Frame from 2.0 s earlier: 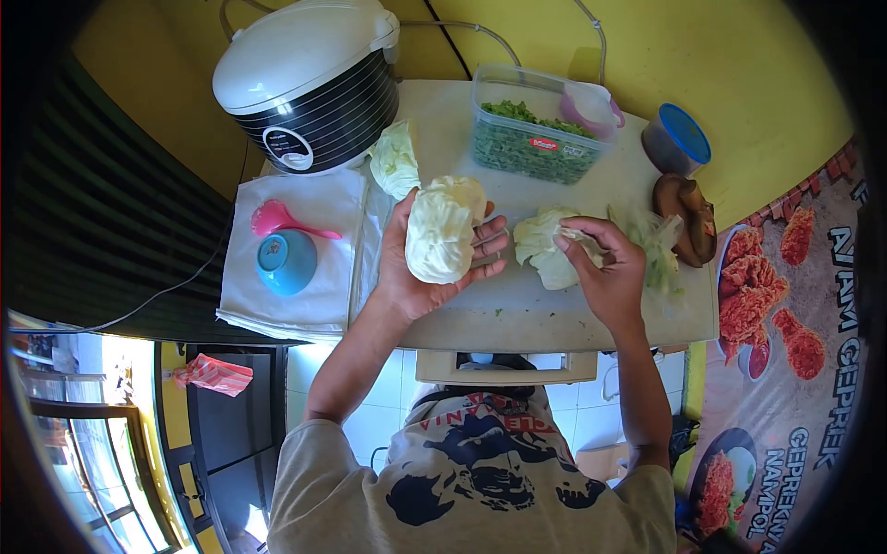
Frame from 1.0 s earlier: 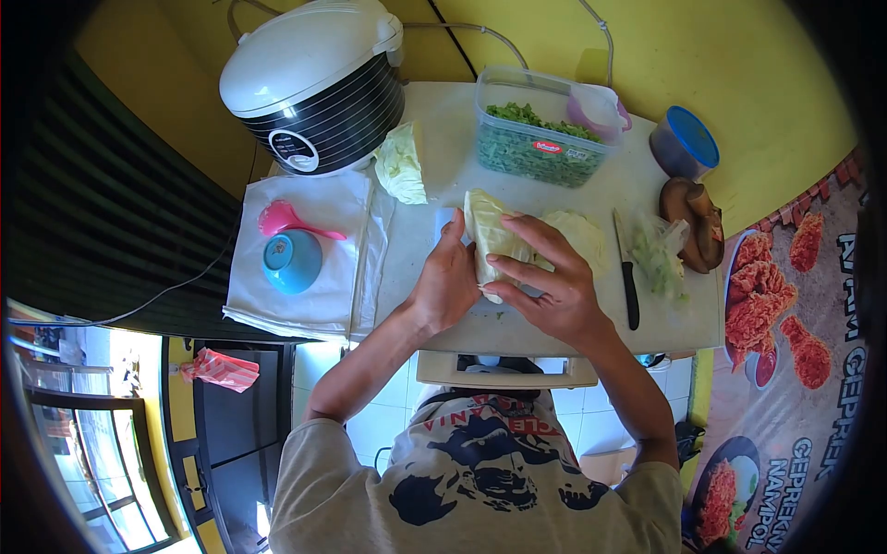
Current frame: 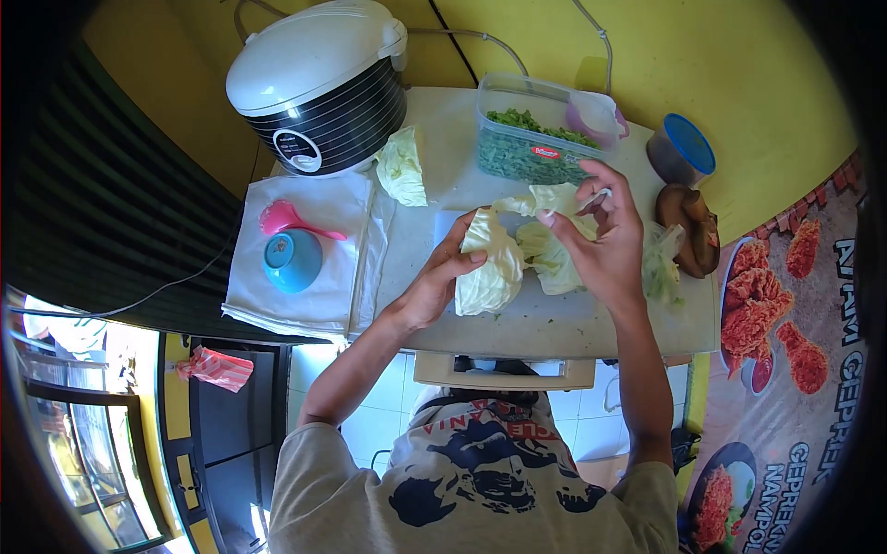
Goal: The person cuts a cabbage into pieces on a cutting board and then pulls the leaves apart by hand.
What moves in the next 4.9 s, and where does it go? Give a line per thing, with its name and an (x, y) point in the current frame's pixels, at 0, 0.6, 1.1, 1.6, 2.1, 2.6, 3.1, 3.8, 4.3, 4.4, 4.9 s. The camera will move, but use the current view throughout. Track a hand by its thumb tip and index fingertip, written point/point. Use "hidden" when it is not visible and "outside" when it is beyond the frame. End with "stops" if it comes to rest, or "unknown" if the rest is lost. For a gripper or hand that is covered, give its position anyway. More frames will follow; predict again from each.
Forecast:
pale cabbage wedge: (489, 265) (466, 247) (479, 249) (491, 256) (470, 247) (457, 254) (451, 266) (417, 227) (463, 247) stops
pale green cabbage leaf: (554, 202) (578, 223) (570, 232) (562, 242) (562, 242) (562, 242) (562, 242) (562, 242) (562, 242) (562, 242) hidden
pale green cabbage leaf: hidden hidden hidden hidden (510, 287) (518, 281) (524, 295) (588, 228) (564, 194) (554, 204) (555, 225)
left hand: (486, 254)/(490, 210) (420, 207)/(475, 208) (440, 216)/(473, 200) (464, 226)/(477, 194) (432, 207)/(484, 205) (430, 209)/(487, 215) (440, 217)/(494, 224) (370, 201)/(417, 185) (423, 207)/(474, 211) stops
right hand: (562, 194)/(575, 173) (590, 216)/(591, 208) (566, 245)/(572, 222) (511, 276)/(520, 255) (532, 323)/(537, 313) (541, 312)/(543, 298) (547, 322)/(535, 290) (591, 238)/(589, 219) (569, 179)/(577, 172) (568, 187)/(585, 179) (542, 259)/(562, 190)

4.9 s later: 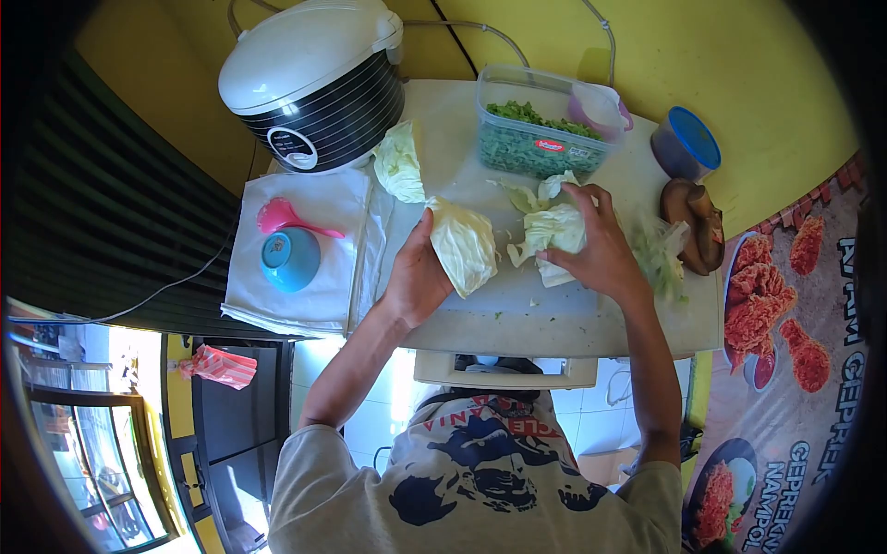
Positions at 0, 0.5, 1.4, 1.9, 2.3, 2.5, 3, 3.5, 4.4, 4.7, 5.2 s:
pale cabbage wedge: (463, 247) (481, 263) (483, 265) (496, 260) (511, 253) (517, 263) (514, 270) (504, 259) (531, 253) (525, 247) (485, 236)
pale green cabbage leaf: (557, 222) (573, 206) stops
whitish cabbage leaf: hidden hidden hidden hidden hidden (566, 248) (581, 274) (546, 252) (594, 231) (588, 227) (615, 179)
left hand: (423, 207)/(471, 208) (438, 227)/(479, 200) (440, 225)/(502, 232) (461, 227)/(508, 230) (483, 220)/(517, 216) (507, 251)/(507, 218) (525, 270)/(503, 215) (514, 268)/(488, 188) (533, 259)/(521, 200) (519, 236)/(521, 207) (449, 205)/(499, 195)
right hand: (544, 257)/(564, 185) (490, 309)/(498, 234) (499, 320)/(490, 278) (515, 303)/(508, 279) (548, 259)/(549, 250) (571, 240)/(568, 236) (535, 294)/(528, 235) (540, 266)/(526, 225) (562, 249)/(559, 200) (564, 239)/(557, 193) (611, 184)/(608, 159)

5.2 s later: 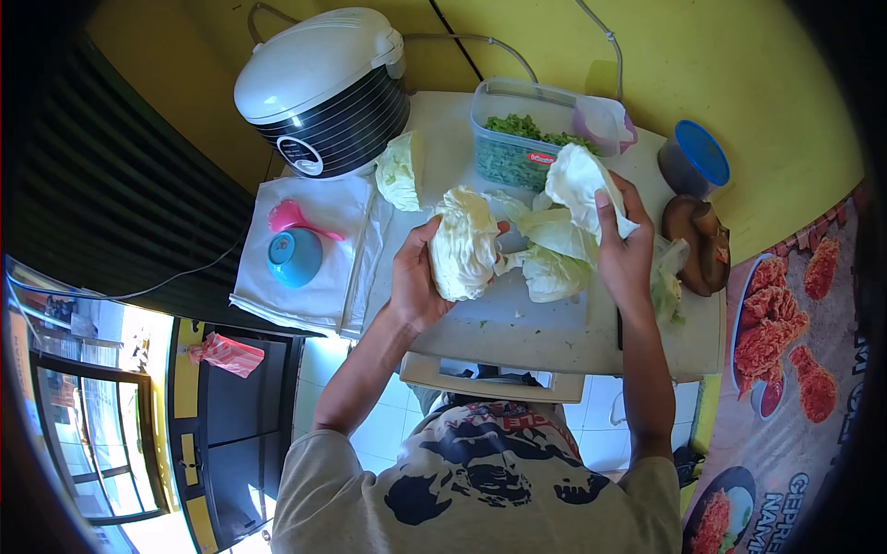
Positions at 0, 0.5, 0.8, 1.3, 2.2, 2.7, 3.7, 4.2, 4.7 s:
pale cabbage wedge: (464, 245) (470, 247) (473, 249) (477, 243) (484, 240) (450, 236) (489, 266) (492, 278) (493, 288)
whitish cabbage leaf: (586, 191) (543, 224) (535, 224) (530, 219) stops
left hand: (430, 215)/(481, 207) (455, 228)/(474, 213) (456, 229)/(472, 214) (438, 236)/(477, 213) (458, 244)/(460, 200) (417, 210)/(461, 197) (463, 231)/(482, 199) (479, 250)/(485, 207) (491, 260)/(499, 217)
right hand: (595, 198)/(595, 172) (543, 256)/(559, 216) (541, 249)/(555, 212) (487, 289)/(500, 242) (496, 276)/(500, 263) (555, 296)/(562, 287) (504, 287)/(482, 247) (512, 289)/(497, 262) (520, 295)/(513, 278)

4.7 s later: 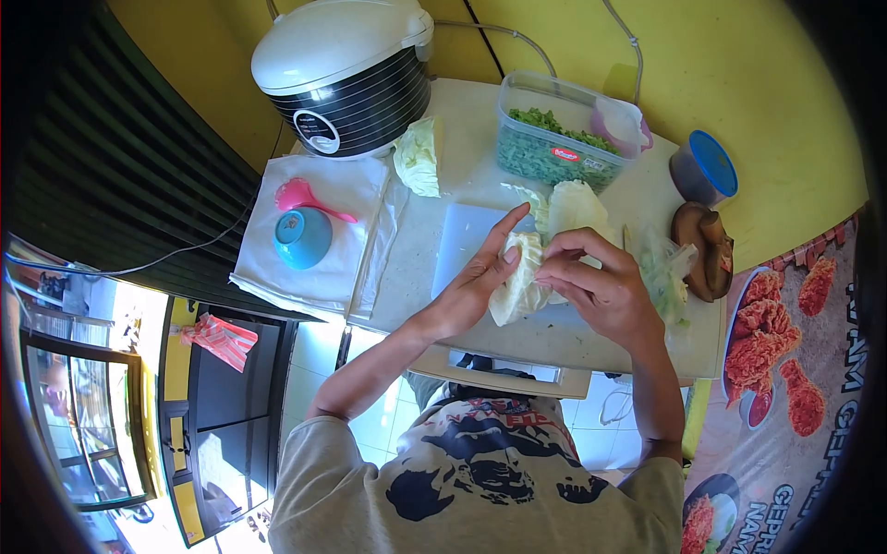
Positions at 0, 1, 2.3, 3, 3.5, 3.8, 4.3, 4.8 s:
pale cabbage wedge: (520, 278) (508, 249) (505, 237) (500, 242) (520, 221) (516, 223) (510, 222) (483, 220)
whitish cabbage leaf: hidden hidden (541, 253) (573, 251) (611, 240) (601, 225) (590, 229) (666, 217)
left hand: (520, 250)/(526, 208) (517, 263)/(491, 221) (506, 274)/(493, 197) (464, 222)/(505, 198) (485, 201)/(516, 195) (480, 205)/(521, 203) (468, 198)/(518, 200) (441, 191)/(479, 181)
right hand: (547, 287)/(543, 269) (509, 293)/(520, 229) (548, 274)/(542, 213) (577, 259)/(569, 216) (609, 255)/(615, 207) (562, 254)/(587, 214) (564, 251)/(578, 219) (658, 242)/(683, 204)

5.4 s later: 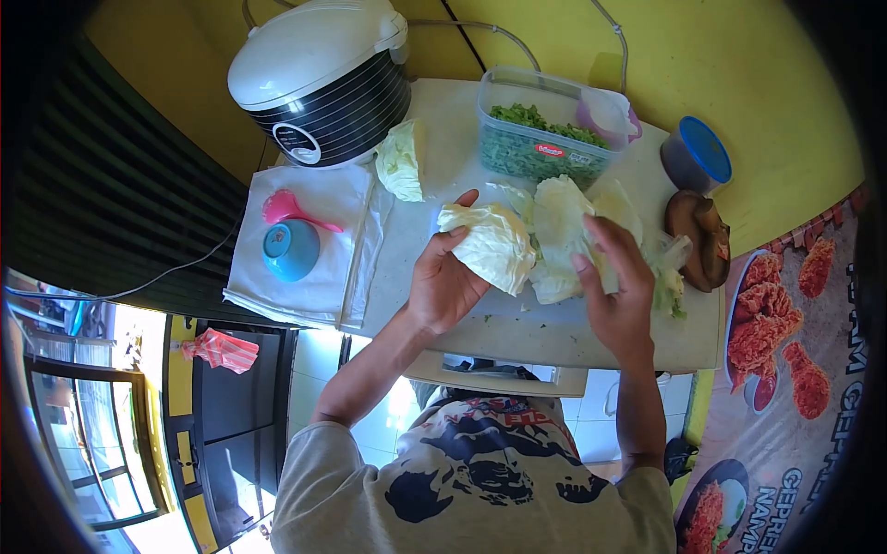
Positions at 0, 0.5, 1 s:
right hand: (575, 264)/(591, 215) (539, 272)/(542, 254) (541, 280)/(544, 260)

